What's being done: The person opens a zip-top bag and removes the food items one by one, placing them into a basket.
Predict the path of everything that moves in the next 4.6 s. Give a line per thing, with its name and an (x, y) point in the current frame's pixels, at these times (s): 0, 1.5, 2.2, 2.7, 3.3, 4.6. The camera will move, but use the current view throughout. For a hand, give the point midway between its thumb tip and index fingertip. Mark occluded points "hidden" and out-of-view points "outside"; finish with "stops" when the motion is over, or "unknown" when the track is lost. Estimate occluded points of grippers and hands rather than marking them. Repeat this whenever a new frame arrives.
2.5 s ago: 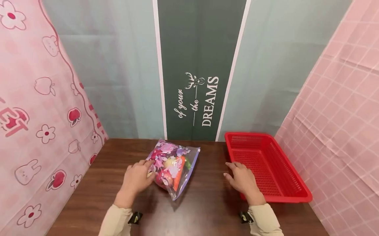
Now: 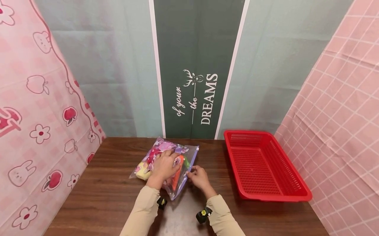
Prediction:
clear printed zip-top bag with purple zipper: (169, 167) (174, 164) (178, 161) (182, 161) (183, 163) (166, 162)
green pepper: (186, 163) (187, 154) (181, 150) (176, 146) (179, 149) (161, 148)
left hand: (182, 161) (172, 153) (166, 142) (164, 137) (163, 143) (143, 149)
right hand: (192, 173) (197, 161) (191, 143) (195, 139) (199, 141) (177, 138)

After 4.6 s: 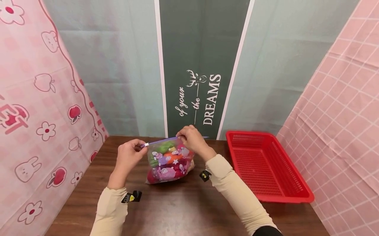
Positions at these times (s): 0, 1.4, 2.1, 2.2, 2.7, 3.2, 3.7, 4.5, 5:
clear printed zip-top bag with purple zipper: (169, 161) (172, 167) stops
green pepper: (164, 147) (155, 160) (158, 157) (158, 157) (161, 157) (164, 158) (166, 159) stops
left hand: (147, 148) (148, 153) (148, 156) (148, 156) (148, 158) (149, 161) (150, 162) (149, 163) (150, 166)
right hand: (180, 138) (153, 150) (160, 149) (161, 149) (166, 149) (173, 150) (178, 151) (187, 150) (194, 150)

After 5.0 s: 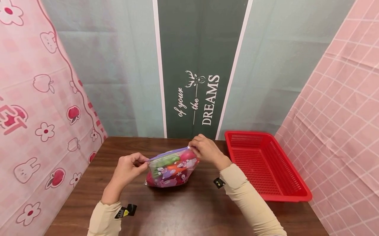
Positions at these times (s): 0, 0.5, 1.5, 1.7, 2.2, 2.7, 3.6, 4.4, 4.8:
clear printed zip-top bag with purple zipper: (172, 168) (175, 169) (177, 171) (177, 171) (178, 171) (181, 176) (183, 179) (184, 178) (182, 174)
green pepper: (166, 161) (169, 164) (171, 169) (172, 169) (173, 169) (176, 178) (178, 185) (184, 185) (182, 179)
left hand: (149, 165) (152, 169) (155, 174) (155, 175) (156, 175) (158, 179) (159, 184) (174, 183) (170, 181)
right hand: (193, 150) (203, 149) (214, 153) (217, 153) (218, 154) (222, 161) (220, 181) (212, 171) (206, 164)

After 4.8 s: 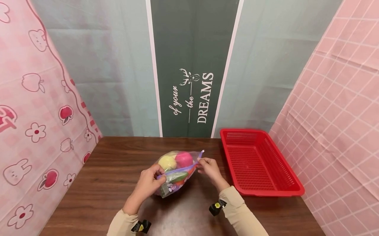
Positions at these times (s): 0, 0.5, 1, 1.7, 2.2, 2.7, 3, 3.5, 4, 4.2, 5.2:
green pepper: (178, 177) (179, 177) (178, 178) (178, 178) (171, 173) (171, 173) (172, 173) stops
left hand: (166, 179) (170, 179) (183, 177) (179, 168) (172, 157) (169, 157) (172, 160) stops
right hand: (201, 162) (199, 162) (200, 165) (203, 177) (209, 182) (209, 183) (210, 180) (210, 174) (198, 173) (191, 173) (178, 178)

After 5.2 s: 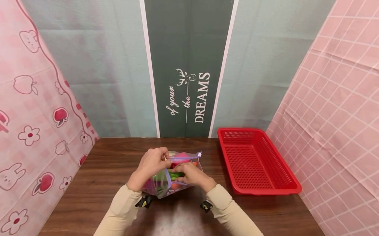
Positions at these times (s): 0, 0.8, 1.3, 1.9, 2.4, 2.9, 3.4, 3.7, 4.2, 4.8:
green pepper: (171, 176) (180, 170) (187, 171) (200, 167) (211, 163) (221, 157) (237, 152) (243, 154) (244, 166) (241, 170)
left hand: (171, 162) (169, 163) (166, 162) (164, 162) stops
right hand: (175, 178) (191, 172) (198, 172) (212, 170) (224, 167) (235, 162) (251, 157) (256, 159) (255, 173) (251, 177)

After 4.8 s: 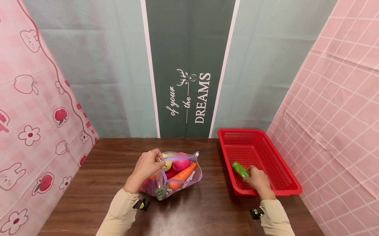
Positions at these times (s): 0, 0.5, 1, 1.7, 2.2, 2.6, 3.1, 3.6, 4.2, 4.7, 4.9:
right hand: (252, 177) (251, 186) (250, 186) (247, 175) (232, 172) (218, 171) (203, 171) (193, 172) (182, 180) stops

